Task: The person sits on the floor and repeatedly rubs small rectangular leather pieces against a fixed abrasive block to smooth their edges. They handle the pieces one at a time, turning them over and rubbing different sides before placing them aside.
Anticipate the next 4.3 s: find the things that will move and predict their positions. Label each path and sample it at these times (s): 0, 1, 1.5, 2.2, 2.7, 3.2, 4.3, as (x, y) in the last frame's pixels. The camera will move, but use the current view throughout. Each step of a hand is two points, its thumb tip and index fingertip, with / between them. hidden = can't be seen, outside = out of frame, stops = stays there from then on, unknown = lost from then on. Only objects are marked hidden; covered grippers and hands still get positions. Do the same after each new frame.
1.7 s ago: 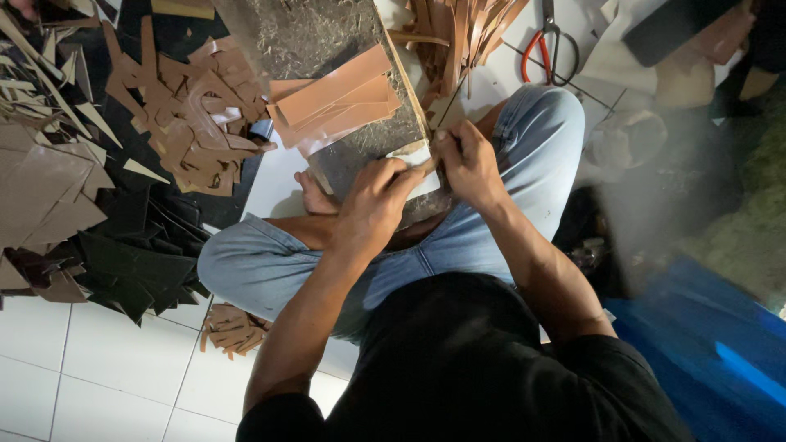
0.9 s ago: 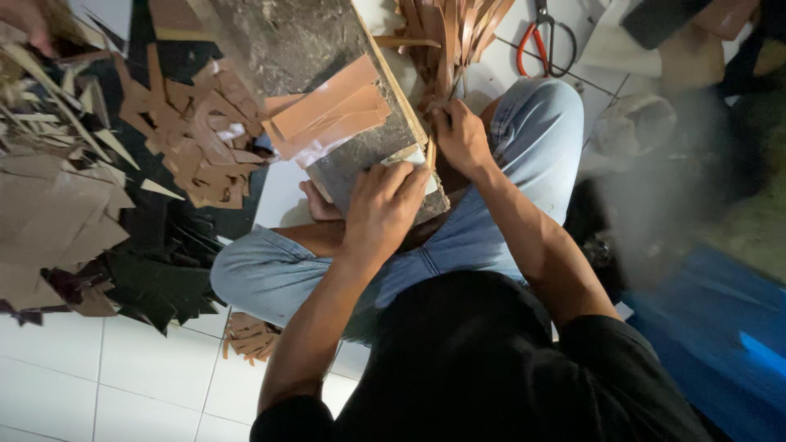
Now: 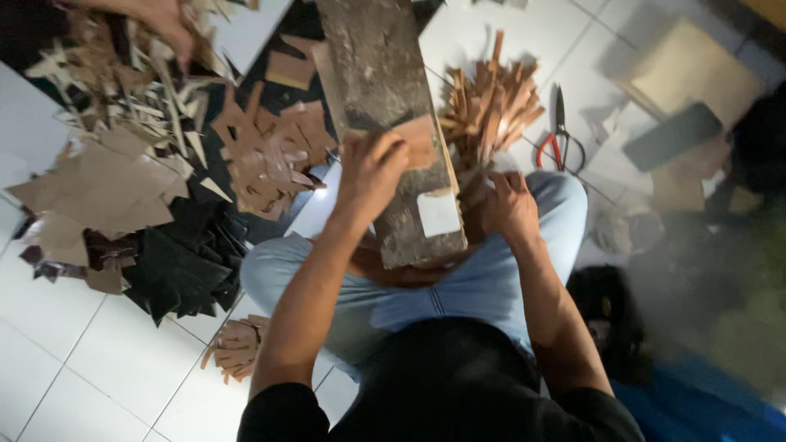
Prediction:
tan leather strip: (403, 133) (425, 191) (432, 209) (446, 213) (448, 218) (461, 214) hidden
tan leather strip: hidden hidden (385, 151) (385, 151) (385, 151) (385, 151) (432, 212)
left hand: (400, 165)/(405, 152) (413, 201)/(417, 184) (429, 228)/(430, 210) (441, 228)/(441, 217) (429, 232)/(445, 219) (435, 233)/(456, 217) (428, 231)/(429, 212)
right hand: (486, 192)/(489, 176) (492, 202)/(492, 196) (446, 215)/(444, 201) (458, 202)/(459, 202) (463, 201)/(467, 204) (473, 194)/(478, 199) (454, 213)/(449, 199)

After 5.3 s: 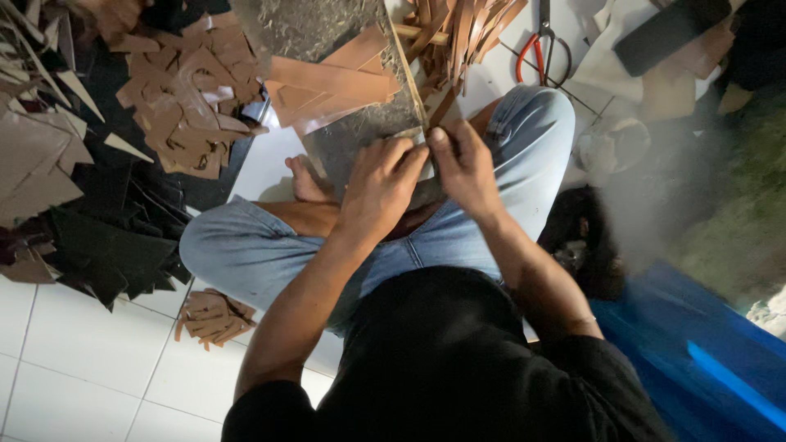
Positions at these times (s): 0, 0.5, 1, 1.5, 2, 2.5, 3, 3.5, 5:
tan leather strip: (424, 150) (424, 159) (435, 154) (441, 144) (496, 74) hidden hidden hidden hidden
tan leather strip: (329, 80) (329, 80) (329, 80) (329, 80) (347, 86) (393, 135) (415, 167) (410, 164) (425, 165)
left hand: (415, 173)/(424, 149) (401, 178)/(423, 155) (409, 178)/(437, 153) (431, 179)/(442, 155) (361, 110)/(366, 86) (369, 150)/(378, 137) (402, 169)/(398, 156) (407, 178)/(399, 157) (412, 181)/(423, 162)
right hand: (436, 132)/(438, 134) (443, 130)/(447, 135) (448, 121)/(455, 124) (462, 97)/(470, 101) (531, 48)/(538, 47) (471, 135)/(475, 116) (435, 165)/(433, 149) (430, 165)/(422, 153) (438, 140)/(439, 147)

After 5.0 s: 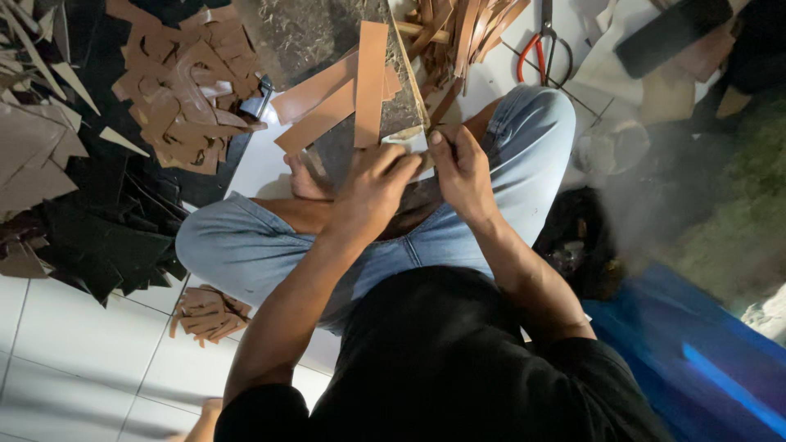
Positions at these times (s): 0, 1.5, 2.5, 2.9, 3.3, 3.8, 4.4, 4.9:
tan leather strip: (421, 161) (443, 151) (414, 164) (421, 162) (424, 160) (426, 165) (432, 157) (437, 124)
left hand: (408, 177)/(420, 158) (435, 166)/(455, 161) (408, 181)/(410, 164) (402, 181)/(409, 163) (408, 179)/(416, 163) (400, 186)/(421, 164) (411, 183)/(430, 156) (417, 176)/(432, 151)
right hand: (435, 135)/(436, 141) (462, 211)/(456, 207) (436, 165)/(428, 153) (449, 160)/(441, 145) (438, 138)/(439, 141) (446, 128)/(451, 134) (444, 113)/(451, 118) (454, 74)/(454, 72)

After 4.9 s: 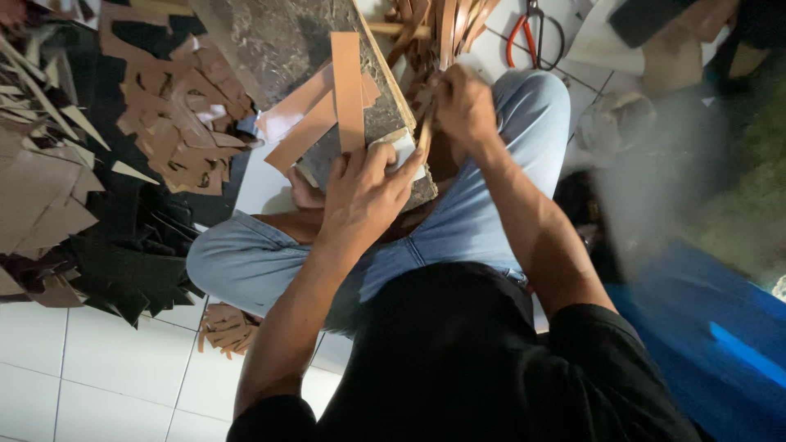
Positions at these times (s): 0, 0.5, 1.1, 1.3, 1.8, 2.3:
tan leather strip: (426, 128) (451, 57) hidden hidden hidden hidden
tan leather strip: (348, 92) (357, 66) (349, 76) (319, 27) (343, 91) (338, 58)
tan leather strip: (306, 133) (306, 133) (306, 133) (292, 58) (309, 124) (322, 116)
tan leather strip: (297, 104) (297, 104) (274, 106) stops
left hand: (408, 179)/(420, 153) (367, 83)/(347, 67) (370, 116)/(362, 109) (355, 101)/(348, 94) (380, 166)/(377, 149) (392, 182)/(386, 167)
right hand: (441, 79)/(441, 77) (450, 77)/(468, 51) (438, 115)/(440, 104) (441, 117)/(443, 108) (384, 131)/(397, 102) (383, 108)/(379, 91)

